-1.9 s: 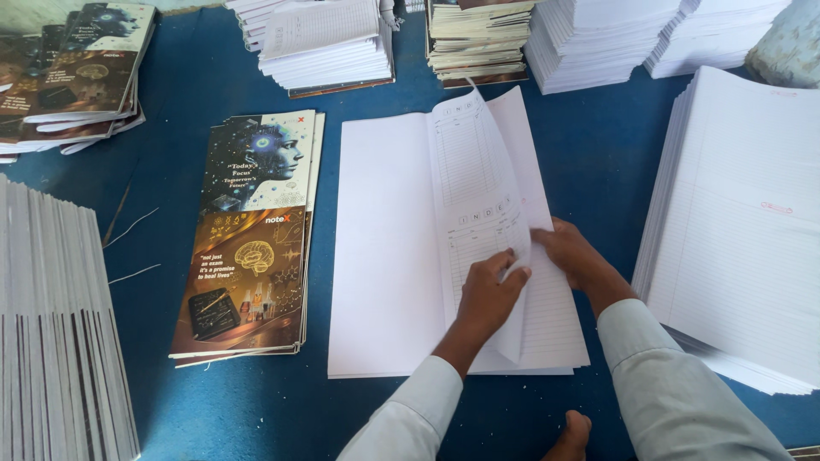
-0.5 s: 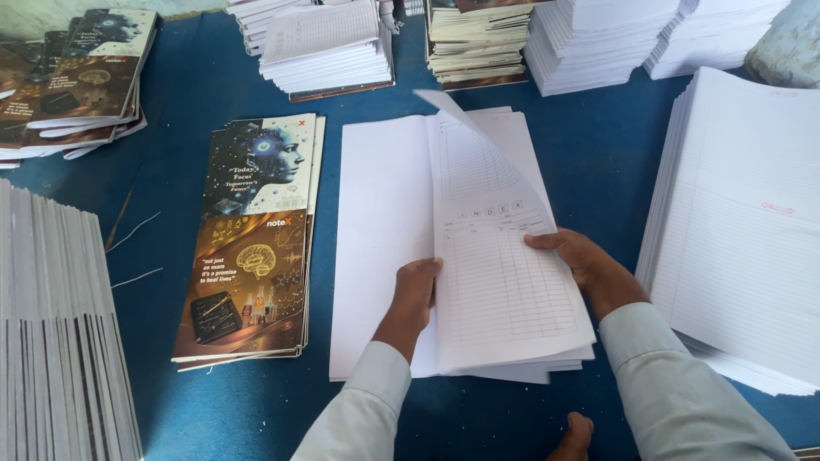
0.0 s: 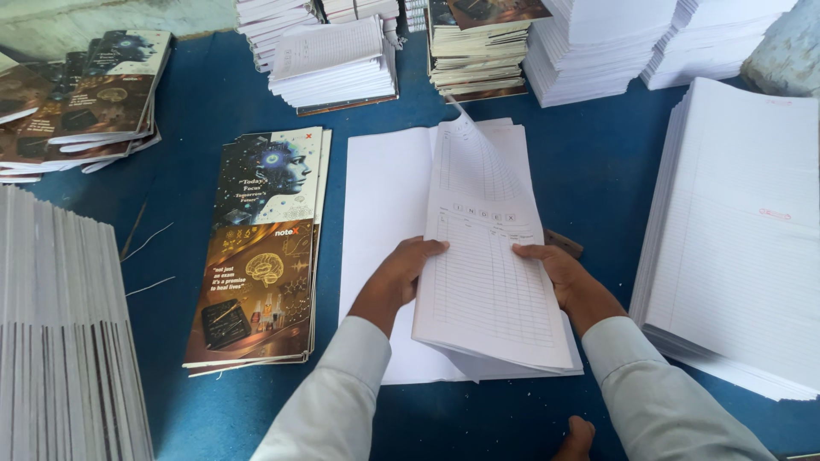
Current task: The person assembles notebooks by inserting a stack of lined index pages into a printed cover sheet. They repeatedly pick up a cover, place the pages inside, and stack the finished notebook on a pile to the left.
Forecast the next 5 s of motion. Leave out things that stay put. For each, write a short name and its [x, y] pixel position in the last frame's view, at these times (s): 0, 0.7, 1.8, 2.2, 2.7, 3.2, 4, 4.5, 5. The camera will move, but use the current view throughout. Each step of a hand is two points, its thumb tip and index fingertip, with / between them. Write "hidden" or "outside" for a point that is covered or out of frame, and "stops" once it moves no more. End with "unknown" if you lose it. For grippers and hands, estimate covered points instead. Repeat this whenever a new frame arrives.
stack of white lined index pages: [487, 247] [458, 254] [445, 264] [441, 275] [441, 285] [444, 283] [448, 266] stops
printed noteX cover sheet: [260, 238] [260, 238] [260, 238] [260, 238] [260, 238] [260, 238] [260, 238] [262, 239] [283, 241]
left hand: [444, 242]/[441, 245] [419, 284]/[410, 277] [409, 303]/[408, 289] [411, 324]/[407, 309] [394, 310]/[404, 311] [400, 313]/[406, 310] [352, 290]/[355, 285] [311, 317]/[284, 292] [321, 290]/[318, 293]
right hand: [511, 248]/[508, 257] [494, 256]/[491, 271] [515, 226]/[482, 246] [468, 279]/[470, 293] [465, 294]/[468, 288] [473, 292]/[478, 304] [476, 274]/[475, 271] stops

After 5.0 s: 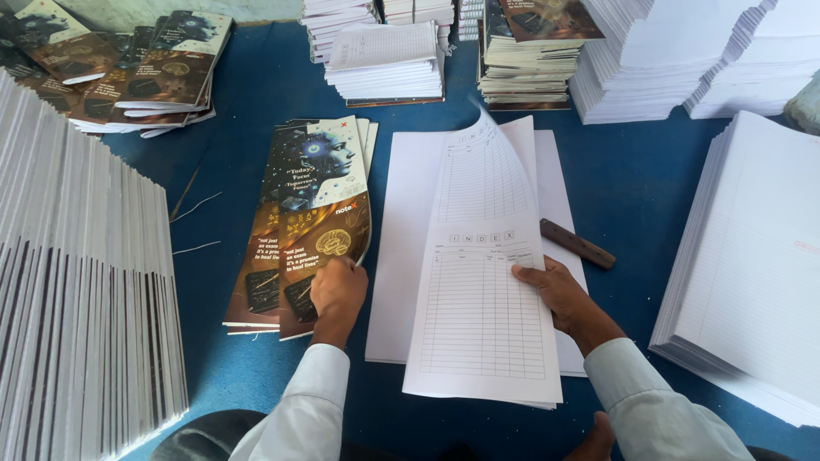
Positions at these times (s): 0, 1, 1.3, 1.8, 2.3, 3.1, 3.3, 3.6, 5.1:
stack of white lined index pages: [483, 257] [488, 254] [495, 258] [521, 254] [523, 238] [524, 262] [522, 263] [535, 299] [545, 338]
printed noteX cover sheet: [323, 220] [379, 214] [437, 213] [453, 230] [454, 223] [463, 262] [465, 263] [467, 263] [463, 239]
left hand: [358, 269]/[353, 272] [421, 253]/[429, 261] [437, 263]/[443, 270] [415, 270]/[397, 258] [402, 254]/[390, 234] [410, 276]/[400, 255] [411, 281]/[403, 260] [413, 281]/[409, 257] [401, 254]/[402, 234]
right hand: [514, 268]/[512, 265] [518, 266]/[517, 263] [517, 268]/[514, 264] [517, 267]/[512, 264] [518, 264]/[503, 256] [509, 284]/[500, 277] [512, 284]/[504, 268] [512, 281]/[503, 256] [506, 270]/[497, 249]

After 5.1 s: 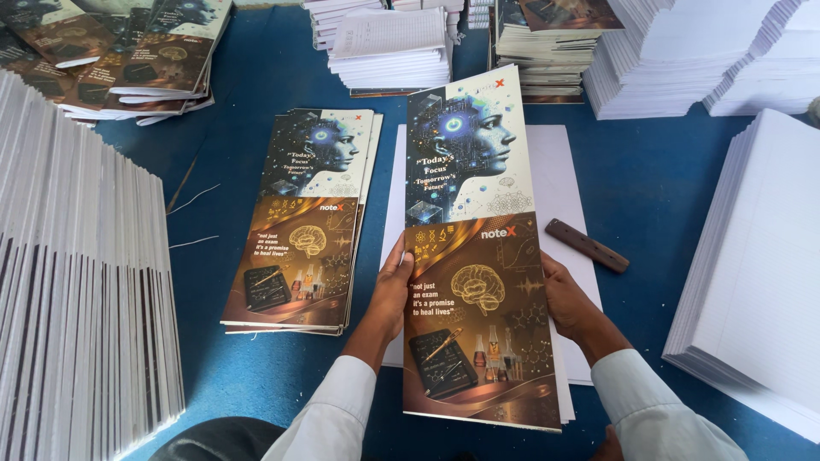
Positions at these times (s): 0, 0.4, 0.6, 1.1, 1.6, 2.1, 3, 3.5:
printed noteX cover sheet: [474, 239] [475, 240] [476, 239] [475, 243] [475, 265] [475, 264] [473, 259] [448, 241]
left hand: [409, 254]/[409, 233] [410, 253]/[410, 233] [413, 252]/[411, 231] [423, 258]/[411, 236] [434, 281]/[418, 251] [433, 279]/[420, 250] [428, 266]/[432, 258] [391, 247]/[394, 231]
right hand: [518, 273]/[509, 251] [522, 273]/[513, 250] [521, 275]/[509, 253] [517, 279]/[506, 264] [514, 279]/[506, 269] [532, 247]/[516, 261] [509, 274]/[507, 257] [534, 225]/[493, 237]

